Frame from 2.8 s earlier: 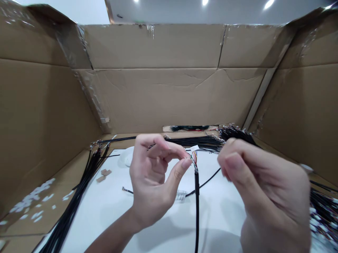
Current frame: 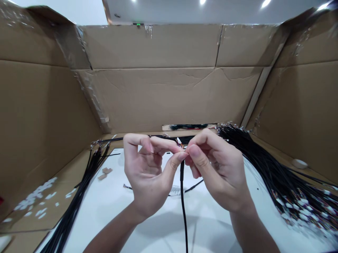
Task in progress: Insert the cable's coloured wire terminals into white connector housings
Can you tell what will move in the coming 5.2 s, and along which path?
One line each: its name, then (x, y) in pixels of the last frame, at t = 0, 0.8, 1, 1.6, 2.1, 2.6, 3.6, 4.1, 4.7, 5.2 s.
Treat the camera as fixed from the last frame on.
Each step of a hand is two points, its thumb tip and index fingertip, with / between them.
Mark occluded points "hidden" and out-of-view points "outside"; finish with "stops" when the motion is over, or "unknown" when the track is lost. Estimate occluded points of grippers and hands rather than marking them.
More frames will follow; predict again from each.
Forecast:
black cable with coloured wires and white connector: (182, 191) (186, 194) (182, 195) (179, 191) (178, 191) (173, 188) (161, 219) (163, 197) (159, 198) (160, 200)
left hand: (188, 153)/(157, 153) (184, 150)/(163, 150) (182, 151)/(157, 153) (180, 147)/(150, 153) (167, 145)/(145, 138) (151, 140)/(146, 132) (161, 144)/(146, 137) (164, 147)/(142, 144) (165, 148)/(141, 148) (166, 148)/(145, 149)
right hand: (186, 151)/(191, 161) (185, 148)/(200, 165) (184, 148)/(199, 165) (185, 154)/(189, 164) (180, 151)/(172, 152) (180, 152)/(171, 150) (165, 171)/(156, 174) (172, 162)/(171, 166) (174, 159)/(173, 173) (178, 168)/(175, 179)

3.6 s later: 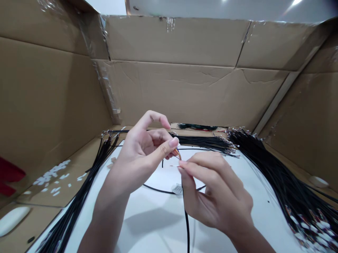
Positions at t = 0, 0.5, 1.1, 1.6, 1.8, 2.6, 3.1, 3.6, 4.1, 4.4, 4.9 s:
black cable with coloured wires and white connector: (187, 219) (188, 197) (186, 197) (184, 199) (185, 198) (184, 198) (188, 199) (188, 195) (192, 194) (192, 197) (189, 195)
left hand: (186, 141)/(170, 132) (190, 145)/(168, 139) (191, 146)/(168, 142) (191, 146)/(171, 143) (191, 145)/(169, 144) (190, 152)/(173, 150) (194, 153)/(174, 150) (193, 145)/(167, 146) (201, 147)/(173, 149) (197, 148)/(174, 150) (196, 147)/(172, 147)
right hand: (186, 169)/(179, 171) (195, 161)/(194, 165) (200, 159)/(198, 173) (201, 168)/(197, 179) (205, 167)/(197, 179) (199, 174)/(191, 178) (195, 170)/(189, 181) (189, 161)/(190, 162) (190, 164)/(192, 171) (198, 164)/(202, 172) (200, 159)/(203, 166)

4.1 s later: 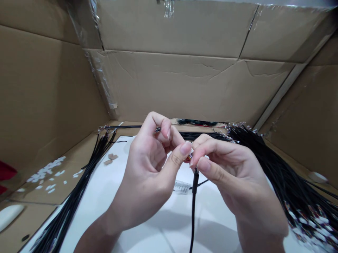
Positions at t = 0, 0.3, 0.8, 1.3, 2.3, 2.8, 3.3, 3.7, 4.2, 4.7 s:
black cable with coloured wires and white connector: (194, 200) (194, 204) (190, 199) (199, 203) (205, 197) (197, 199) (190, 214) (185, 213) (185, 216) (184, 212)
left hand: (204, 144)/(171, 146) (200, 145)/(173, 147) (197, 144)/(170, 145) (186, 137)/(160, 144) (201, 145)/(170, 155) (203, 147)/(168, 152) (194, 157)/(161, 160) (193, 161)/(162, 167) (190, 167)/(172, 170) (198, 152)/(160, 155)
right hand: (192, 164)/(193, 172) (201, 163)/(205, 173) (202, 157)/(206, 165) (197, 164)/(204, 163) unknown

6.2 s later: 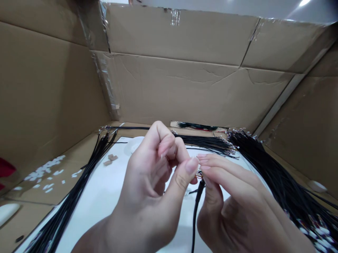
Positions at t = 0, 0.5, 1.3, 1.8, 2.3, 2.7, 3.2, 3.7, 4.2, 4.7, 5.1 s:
black cable with coloured wires and white connector: (195, 209) (197, 203) (196, 185) (204, 191) (203, 197) (214, 175) (215, 188) (192, 199) (183, 206) (185, 200) (189, 199)
left hand: (200, 158)/(168, 168) (197, 142)/(169, 142) (195, 140)/(169, 137) (200, 146)/(175, 144) (203, 157)/(174, 150) (250, 188)/(205, 147) (242, 174)/(214, 153) (211, 165)/(209, 159) (208, 167)/(217, 163) (214, 165)/(203, 163) (204, 152)/(222, 140)
right hand: (203, 185)/(193, 178) (202, 157)/(189, 158) (197, 153)/(192, 154) (200, 157)/(200, 162) (197, 163)/(200, 172) (219, 141)/(223, 156) (222, 134)/(222, 142) (234, 157)/(227, 146) (225, 152)/(228, 153) (218, 161)/(226, 153) (213, 156)/(226, 147)

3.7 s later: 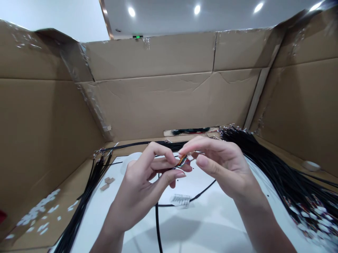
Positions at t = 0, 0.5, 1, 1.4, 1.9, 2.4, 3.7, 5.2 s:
black cable with coloured wires and white connector: (157, 209) (153, 218) (154, 212) (159, 210) (164, 219) (168, 229) (169, 219) (162, 243)
left hand: (183, 173)/(175, 168) (182, 174)/(183, 170) (182, 173)/(172, 174) (174, 163)/(186, 149) (179, 165)/(181, 138) (178, 165)/(184, 135) (188, 171)/(194, 172) (172, 181)/(184, 184)
right hand: (191, 164)/(180, 156) (190, 159)/(190, 160) (189, 168)/(185, 161) (182, 165)/(187, 155) (182, 151)/(187, 143) (181, 155)/(188, 157) (199, 158)/(206, 175) (190, 179)/(182, 176)

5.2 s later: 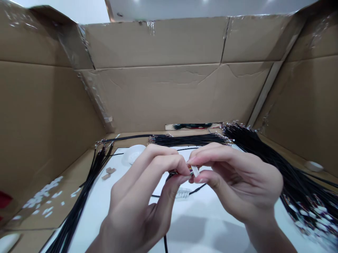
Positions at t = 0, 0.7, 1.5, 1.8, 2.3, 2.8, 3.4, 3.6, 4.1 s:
black cable with coloured wires and white connector: (165, 239) (159, 246) (160, 251) (161, 251) (160, 250) (163, 250) (164, 232) (163, 237) (157, 250)
left hand: (177, 174)/(189, 179) (169, 173)/(184, 177) (168, 170)/(185, 173) (165, 171)/(183, 178) (171, 172)/(188, 175) (167, 171)/(185, 176) (170, 166)/(186, 170) (168, 166)/(185, 169) (164, 173)/(183, 180)
right hand: (194, 174)/(190, 171) (187, 174)/(185, 168) (184, 177)/(185, 171) (187, 177)/(186, 171) (186, 178)/(187, 172) (186, 177)/(185, 171) (188, 168)/(190, 159) (188, 169)/(190, 159) (184, 190)/(188, 170)

